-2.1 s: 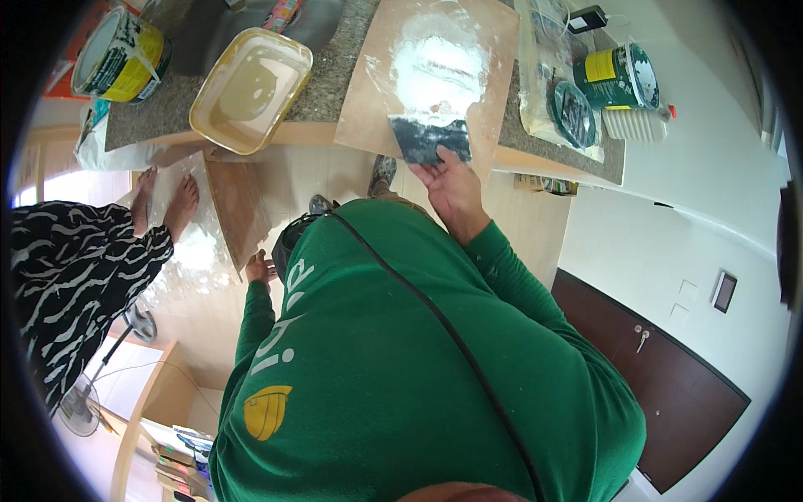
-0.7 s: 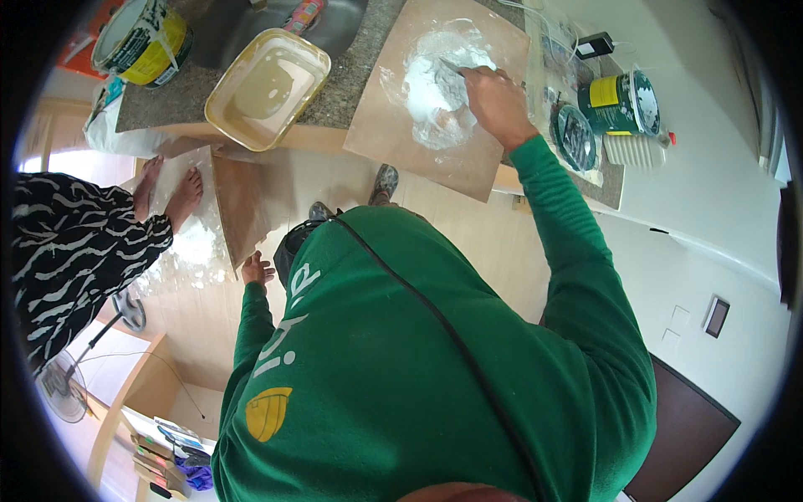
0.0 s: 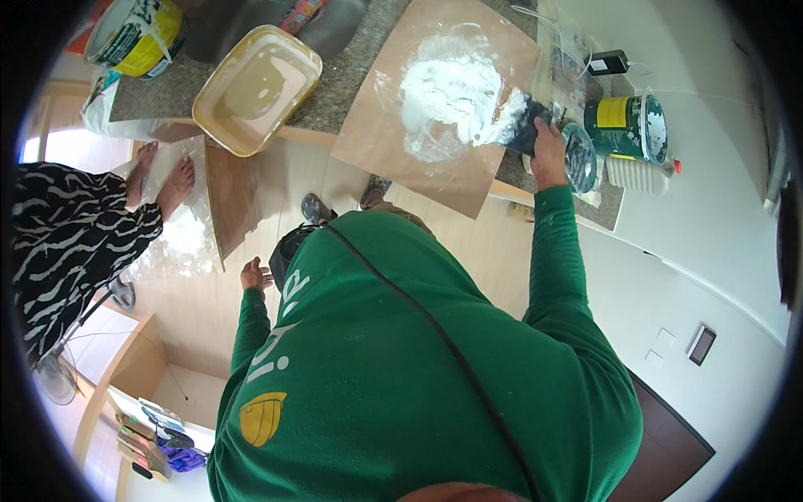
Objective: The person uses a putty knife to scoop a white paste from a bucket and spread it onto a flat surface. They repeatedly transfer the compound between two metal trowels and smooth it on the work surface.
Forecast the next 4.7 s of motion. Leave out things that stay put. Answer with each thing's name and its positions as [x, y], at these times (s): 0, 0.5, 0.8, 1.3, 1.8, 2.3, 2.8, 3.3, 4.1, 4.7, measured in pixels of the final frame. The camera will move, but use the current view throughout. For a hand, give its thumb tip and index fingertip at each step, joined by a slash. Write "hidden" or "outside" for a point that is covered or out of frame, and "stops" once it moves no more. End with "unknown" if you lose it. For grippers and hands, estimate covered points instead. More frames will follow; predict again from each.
metal scraper blade: [523, 125] [472, 58] [457, 67] [443, 114] [496, 140] [455, 156] [475, 61] [455, 87] [465, 108] [553, 88]
metal scraper blade: [580, 159] [580, 159] [580, 159] [580, 159] [580, 159] [580, 159] [580, 159] [580, 159] [580, 159] [570, 174]
left hand: [255, 257]/[259, 258] [257, 253]/[260, 254] [266, 260]/[265, 257] [244, 230]/[248, 231] [252, 241]/[255, 241] [247, 243]/[251, 244] [259, 249]/[261, 249] [260, 241]/[263, 243] [341, 200]/[345, 204] [573, 145]/[573, 128]
right hand: [537, 115]/[531, 114] [472, 50]/[472, 39] [473, 105]/[467, 90] [462, 127]/[454, 117] [511, 136]/[504, 130] [466, 153]/[461, 152] [487, 85]/[485, 80] [479, 109]/[465, 94] [497, 138]/[485, 118] [572, 102]/[555, 83]

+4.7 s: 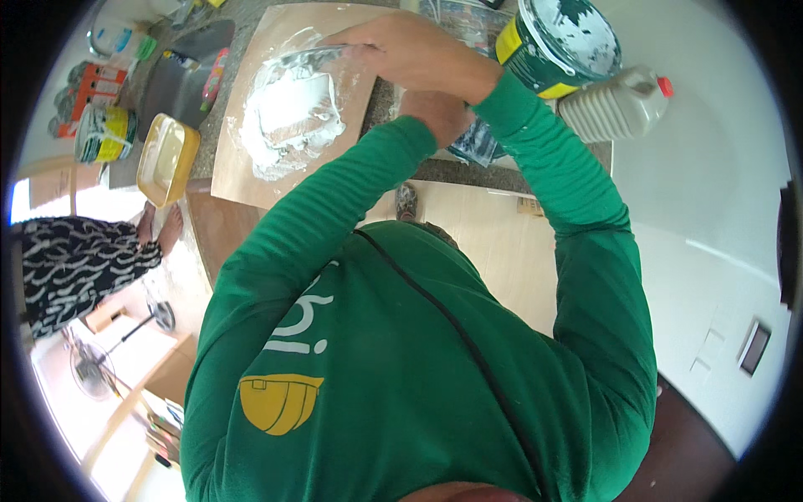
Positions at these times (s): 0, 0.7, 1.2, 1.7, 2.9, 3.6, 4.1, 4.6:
metal scraper blade: [314, 55] [352, 20] [305, 50] [282, 131] [348, 84] [396, 104] [394, 104] [384, 97]
metal scraper blade: [477, 141] [488, 124] [283, 121] [250, 141] [319, 137] [250, 150] [255, 166] [260, 166]
left hand: [471, 102]/[467, 80] [464, 93]/[458, 92] [261, 133]/[275, 121] [234, 144]/[252, 129] [287, 128]/[309, 126] [229, 160]/[245, 143] [232, 172]/[248, 155] [236, 172]/[254, 156]
right hand: [351, 52]/[326, 46] [391, 27]/[405, 31] [335, 65]/[324, 56] [327, 132]/[274, 128] [356, 64]/[352, 76] [400, 93]/[422, 82] [400, 95]/[399, 85] [391, 90]/[398, 85]

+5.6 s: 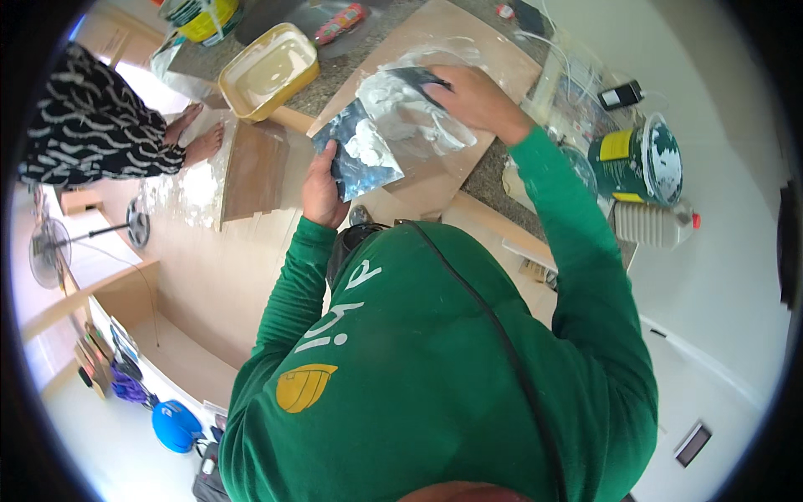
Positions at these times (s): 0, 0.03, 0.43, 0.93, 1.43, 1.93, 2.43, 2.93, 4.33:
metal scraper blade: [417, 83] [424, 83] [445, 122] [452, 123] [436, 88] [450, 113] [554, 150] [543, 153] [376, 67]
metal scraper blade: [358, 149] [357, 150] [402, 121] [372, 107] [376, 128] [406, 131] [430, 82] [444, 47] [313, 185]
left hand: [332, 143]/[350, 138] [333, 142]/[350, 137] [378, 114]/[391, 112] [347, 97]/[361, 97] [352, 112]/[368, 115] [384, 111]/[405, 111] [398, 62]/[414, 62] [410, 33]/[426, 30] [282, 191]/[297, 179]
right hand: [428, 89]/[427, 80] [433, 88]/[433, 80] [446, 138]/[430, 104] [480, 152]/[455, 126] [446, 75]/[446, 73] [454, 93]/[449, 104] [566, 146]/[557, 140] [556, 151]/[554, 146] [368, 66]/[353, 49]

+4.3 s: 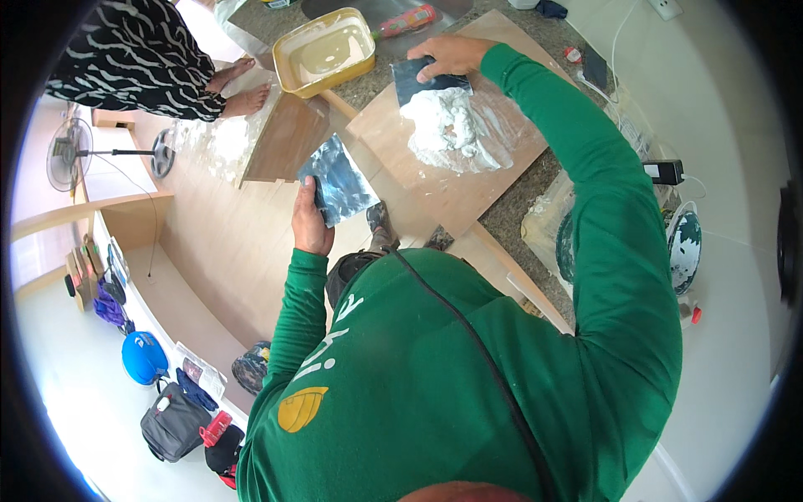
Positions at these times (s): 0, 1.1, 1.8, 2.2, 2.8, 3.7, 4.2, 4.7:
metal scraper blade: [429, 80] [477, 156] [450, 158] [502, 132] [519, 171] [518, 150] [503, 155] [518, 119]
metal scraper blade: [338, 181] [440, 133] [419, 137] [413, 167] [434, 130] [456, 98] [432, 86] [439, 149]
left hand: [306, 179]/[323, 170] [431, 121]/[451, 122] [412, 128]/[426, 127] [395, 149]/[411, 152] [408, 115]/[431, 120] [429, 88]/[446, 86] [402, 72]/[415, 66] [418, 129]/[428, 120]
right hand: [421, 77]/[411, 55] [508, 186]/[476, 156] [477, 175]/[462, 151] [503, 107]/[503, 111] [530, 148]/[522, 147] [511, 175]/[510, 153] [525, 193]/[509, 152] [525, 144]/[522, 111]

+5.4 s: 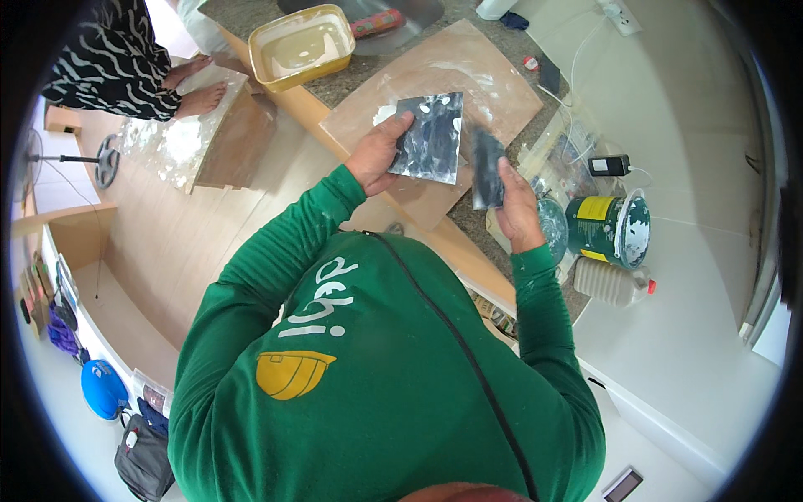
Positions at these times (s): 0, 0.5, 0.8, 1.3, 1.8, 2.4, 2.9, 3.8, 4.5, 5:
metal scraper blade: [487, 168] [506, 137] [517, 154] [477, 154] [481, 115] [435, 164] [570, 248] [643, 307] [587, 259] [596, 269]
metal scraper blade: [427, 137] [475, 174] [464, 148] [454, 151] [383, 157] [407, 130] [539, 167] [622, 302] stops
green putty bucket with yellow label: [609, 228] [609, 228] [609, 228] [609, 228] [609, 228] [609, 228] [609, 228] [626, 234] [621, 259] [608, 263]
left hand: [409, 117]/[428, 123] [456, 149]/[468, 158] [435, 121]/[449, 126] [441, 123]/[439, 129] [366, 128]/[371, 136] [389, 118]/[405, 123] [509, 129]/[504, 138] [618, 205]/[623, 192] [605, 256]/[633, 247] [605, 247]/[626, 237]
right hand: [503, 160]/[489, 168] [500, 160]/[478, 152] [525, 163]/[509, 159] [494, 159]/[485, 156] [494, 120]/[485, 121] [460, 194]/[445, 164] [575, 264]/[577, 252] [646, 314]/[649, 301] [611, 246]/[608, 235] [607, 275]/[605, 264]

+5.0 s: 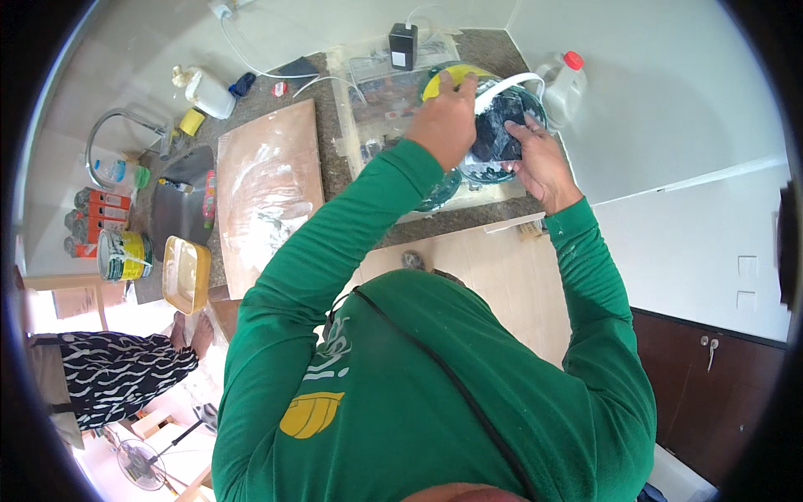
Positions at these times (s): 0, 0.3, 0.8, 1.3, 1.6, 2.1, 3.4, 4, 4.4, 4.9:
metal scraper blade: [498, 129] [501, 136] [493, 143] [498, 145] [501, 146] [500, 125] [466, 77] [392, 85] [296, 176] [282, 209]
metal scraper blade: [424, 201] [424, 201] [424, 201] [424, 201] [424, 201] [424, 201] [404, 180] [376, 193] [251, 279] [262, 319]
green putty bucket with yellow label: [487, 115] [487, 110] [487, 120] [491, 120] [496, 121] [495, 98] [427, 90] stops
left hand: [463, 111]/[467, 76] [472, 107]/[470, 78] [501, 121]/[479, 85] [513, 134]/[486, 92] [508, 128]/[485, 89] [471, 73]/[453, 66] [402, 161]/[387, 152] [391, 148]/[376, 139] [224, 289]/[231, 280] [240, 333]/[245, 324]
right hand: [508, 121]/[503, 111] [518, 127]/[512, 117] [490, 115]/[488, 114] [491, 126]/[481, 120] [498, 124]/[492, 117] [520, 114]/[514, 106] [485, 63]/[475, 56] [403, 71]/[399, 60] [297, 158]/[295, 155] [274, 199]/[276, 192]

